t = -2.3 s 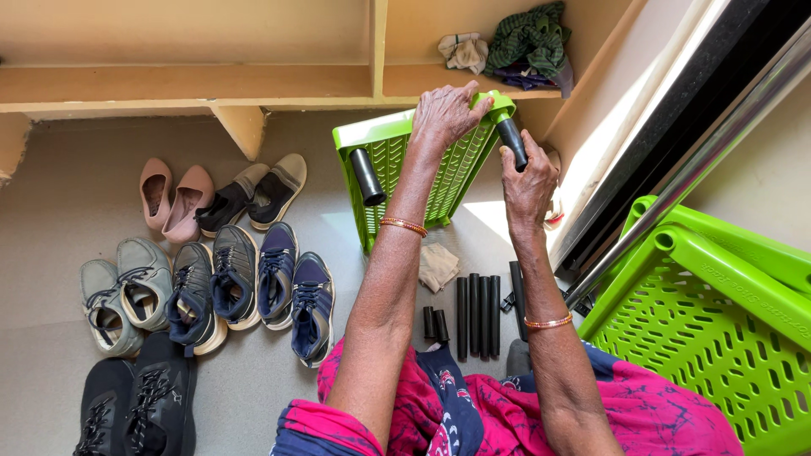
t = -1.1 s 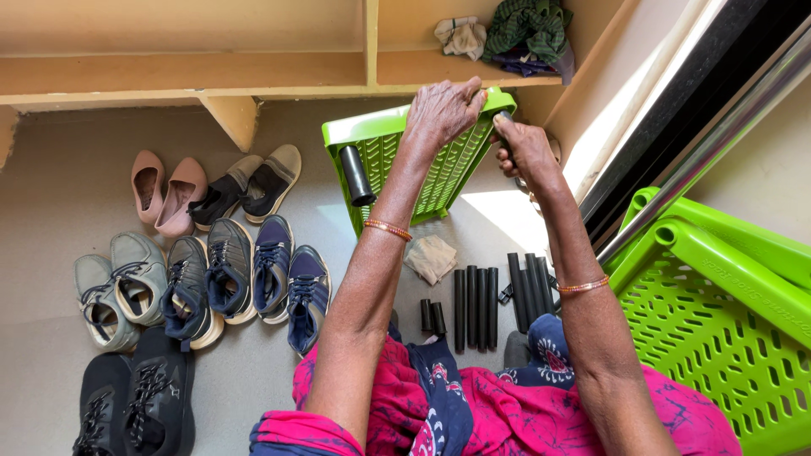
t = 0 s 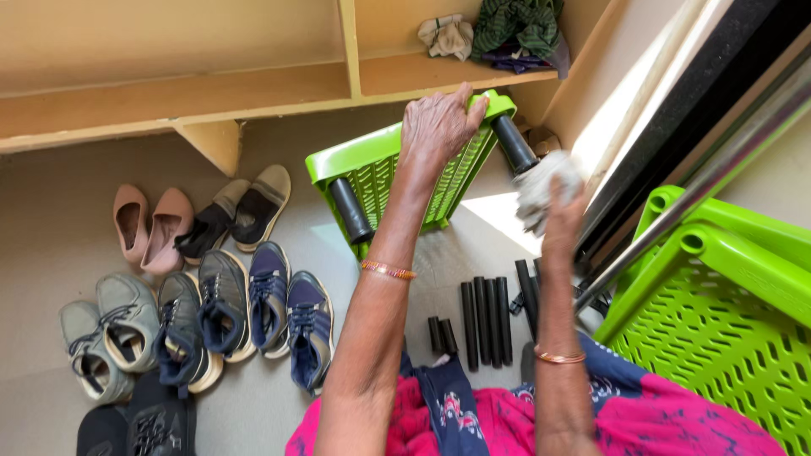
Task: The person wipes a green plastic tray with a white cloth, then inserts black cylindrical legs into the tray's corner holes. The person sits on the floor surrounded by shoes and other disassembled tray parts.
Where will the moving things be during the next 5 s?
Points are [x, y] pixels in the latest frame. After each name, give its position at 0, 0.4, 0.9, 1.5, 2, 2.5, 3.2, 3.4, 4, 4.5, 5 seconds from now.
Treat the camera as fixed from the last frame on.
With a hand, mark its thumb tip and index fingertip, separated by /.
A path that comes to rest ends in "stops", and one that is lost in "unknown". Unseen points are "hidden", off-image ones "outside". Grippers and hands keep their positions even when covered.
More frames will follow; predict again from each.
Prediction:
white cloth: [547, 187] [507, 136] [541, 174] [520, 183] [458, 264] [413, 323] stops
black cylindrical leg: [513, 143] [512, 147] [511, 151] [508, 146] [507, 145] [513, 151] [505, 148] [503, 148] [497, 150] [498, 169] [499, 155]
left hand: [487, 97]/[463, 102] [482, 96]/[464, 106] [483, 100]/[461, 108] [481, 100]/[459, 107] [478, 98]/[455, 111] [490, 101]/[465, 114] [484, 106]/[463, 122] stops
right hand: [556, 179]/[563, 173] [492, 136]/[524, 103] [529, 147]/[496, 147] [534, 178]/[543, 167] [393, 288]/[410, 261] [498, 169]/[529, 147] [484, 158]/[499, 171] [484, 153]/[500, 157] [483, 153]/[504, 159] [484, 150]/[487, 170] [483, 156]/[494, 177]

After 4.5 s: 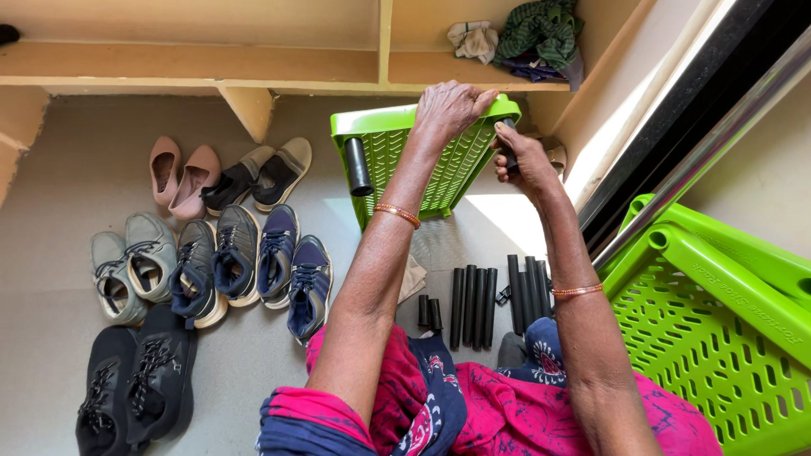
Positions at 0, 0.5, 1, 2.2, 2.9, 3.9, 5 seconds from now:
left hand: [496, 91]/[480, 103] [498, 89]/[479, 103] [495, 88]/[474, 97] [508, 84]/[473, 99] [506, 87]/[470, 102] [502, 88]/[466, 103] [500, 81]/[462, 100]
right hand: [497, 127]/[497, 147] [495, 134]/[503, 155] [497, 128]/[506, 146] [493, 135]/[524, 135] [501, 126]/[500, 145] [498, 137]/[512, 146] [497, 139]/[520, 136]

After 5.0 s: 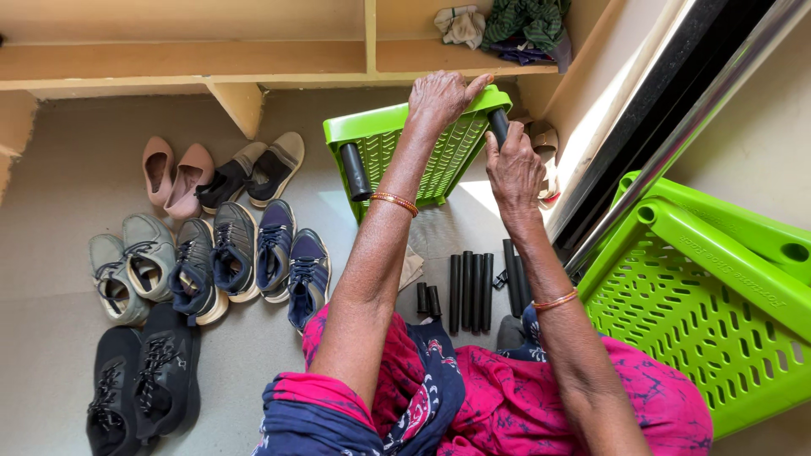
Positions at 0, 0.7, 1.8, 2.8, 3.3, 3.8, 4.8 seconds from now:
green plastic tray: [413, 149] [420, 153] [428, 148] [420, 156] [417, 152] [416, 150] [442, 153]
black cylindrical leg: [501, 130] [503, 131] [506, 133] [501, 137] [503, 140] [498, 133] [524, 138]
left hand: [490, 79]/[454, 98] [468, 77]/[434, 99] [426, 85]/[402, 100] [473, 130]/[429, 122] [474, 133]/[432, 118] [472, 126]/[427, 119] [428, 126]/[393, 116]
right hand: [488, 135]/[510, 131] [495, 124]/[495, 138] [509, 104]/[499, 131] [492, 126]/[503, 130] [493, 135]/[503, 157] [484, 140]/[508, 139] [512, 128]/[515, 143]

